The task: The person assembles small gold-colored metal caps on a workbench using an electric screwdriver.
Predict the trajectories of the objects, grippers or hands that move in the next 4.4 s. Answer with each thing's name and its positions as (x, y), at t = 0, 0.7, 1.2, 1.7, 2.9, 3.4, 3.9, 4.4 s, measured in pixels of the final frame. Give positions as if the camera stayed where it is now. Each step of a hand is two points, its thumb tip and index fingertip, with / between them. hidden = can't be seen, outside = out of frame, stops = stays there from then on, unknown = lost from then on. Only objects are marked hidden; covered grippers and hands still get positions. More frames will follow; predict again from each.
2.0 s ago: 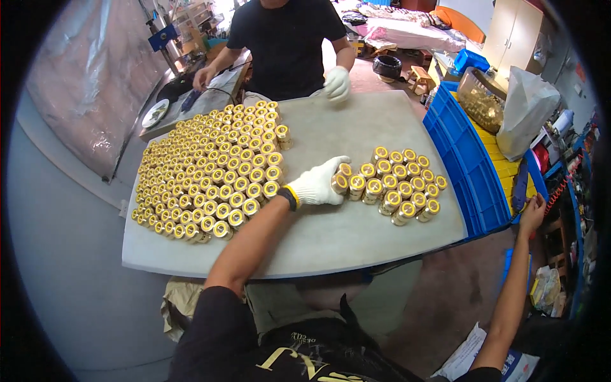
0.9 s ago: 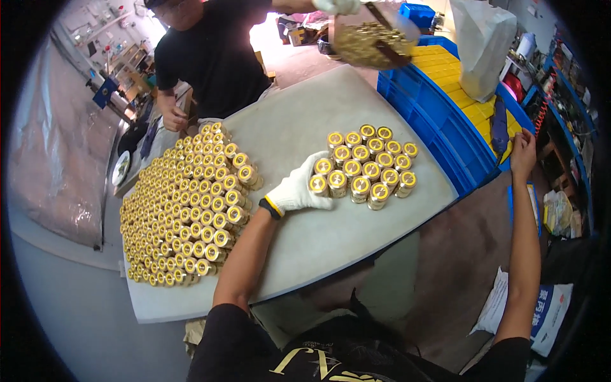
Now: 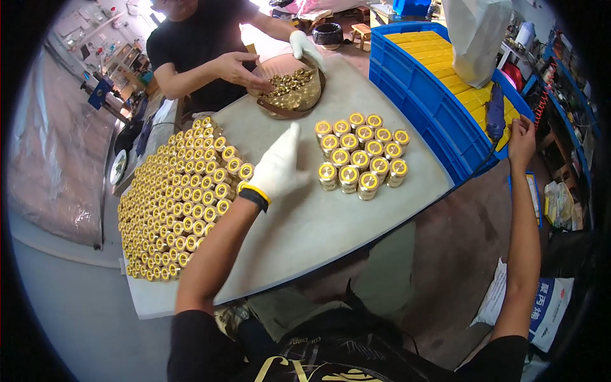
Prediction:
gold metal cylinder: (324, 132) (322, 124) (273, 150) (246, 162) stops
gold metal cylinder: (329, 146) (328, 138) (269, 169) (251, 177) stops
gold metal cylinder: (340, 160) (340, 160) (340, 160) (340, 160) (339, 165) (285, 160) (258, 155) (258, 155)
gold metal cylinder: (328, 178) (328, 178) (328, 178) (328, 178) (334, 186) (281, 180) (267, 171) (267, 171)
left hand: (303, 174)/(297, 132) (346, 153)/(314, 110) (266, 171)/(283, 153) (262, 182)/(259, 165) (345, 202)/(345, 152) (286, 180)/(290, 162) (330, 167)/(319, 122) (350, 149)/(330, 103)

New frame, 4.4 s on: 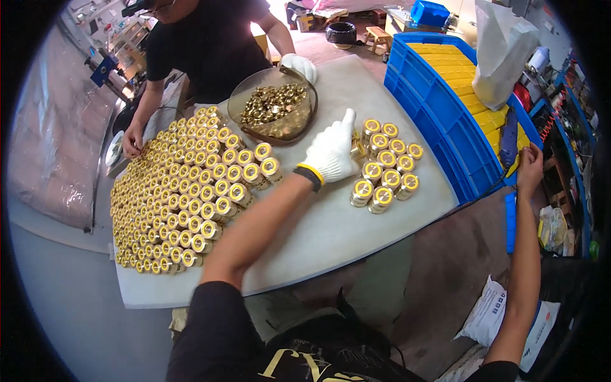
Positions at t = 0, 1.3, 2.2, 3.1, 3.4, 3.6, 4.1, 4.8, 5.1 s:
gold metal cylinder: (357, 139) (279, 147) stops
gold metal cylinder: (359, 153) (288, 164) stops
gold metal cylinder: (361, 194) (363, 185) (258, 191) (242, 211) hidden hidden hidden hidden hidden
gold metal cylinder: (381, 201) (378, 198) (250, 210) hidden hidden hidden hidden hidden hidden
gold metal cylinder: (371, 173) (371, 173) (371, 173) (365, 174) (273, 199) (284, 198) (256, 210) hidden hidden
gold metal cylinder: (390, 180) (390, 180) (390, 180) (375, 190) (264, 219) (277, 219) (240, 213) hidden hidden
gold metal cylinder: (371, 129) (371, 129) (371, 129) (371, 129) (371, 129) (371, 129) (371, 129) (372, 130) (363, 151)
gold metal cylinder: (390, 132) (390, 132) (390, 132) (390, 132) (390, 132) (390, 132) (390, 132) (390, 132) (380, 147)
left hand: (361, 156)/(345, 106) (386, 192)/(340, 167) (277, 222)/(284, 196) (382, 183)/(335, 146) (290, 211)/(316, 192) (293, 218)/(310, 197) (330, 206)/(338, 165) (389, 104)/(393, 122) (374, 117)/(383, 136)

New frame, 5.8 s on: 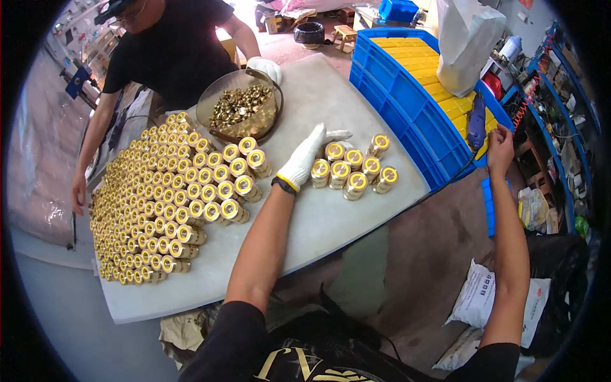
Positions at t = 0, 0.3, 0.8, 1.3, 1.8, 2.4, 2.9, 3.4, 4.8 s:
gold metal cylinder: (320, 174) (312, 184) (285, 191) (259, 197) stops
gold metal cylinder: (334, 154) (316, 168) (289, 174) (264, 179) stops
gold metal cylinder: (339, 175) (339, 175) (339, 175) (339, 175) (343, 170) (327, 196) (308, 264) (212, 257) (203, 245)
gold metal cylinder: (353, 160) (353, 160) (353, 160) (353, 160) (347, 162) (320, 189) (292, 255) (202, 242) (204, 226)
gold metal cylinder: (355, 186) (355, 186) (355, 186) (355, 186) (355, 186) (355, 186) (355, 186) (355, 186) (342, 234)
gold metal cylinder: (370, 170) (370, 170) (370, 170) (370, 170) (370, 170) (370, 170) (370, 170) (370, 170) (347, 215)
left hand: (323, 125)/(348, 133) (325, 191)/(306, 142) (296, 195)/(310, 168) (275, 213)/(281, 188) (361, 187)/(352, 138) (332, 215)/(331, 155) (313, 262)/(321, 225) (226, 255)/(229, 230) (336, 231)/(348, 202)

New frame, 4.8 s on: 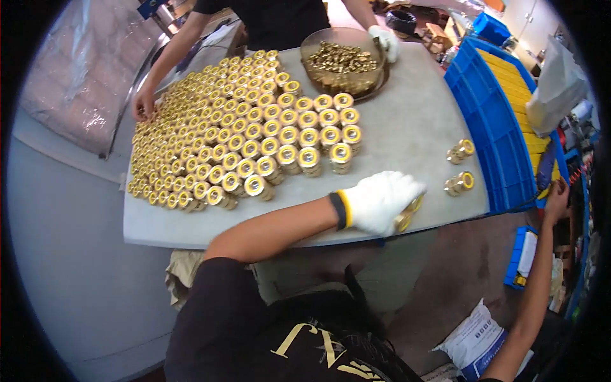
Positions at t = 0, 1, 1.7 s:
gold metal cylinder: (403, 221) (278, 194) hidden
gold metal cylinder: (414, 203) (288, 176) hidden
left hand: (398, 215)/(419, 191) (289, 211)/(308, 186) (458, 197)/(441, 130)

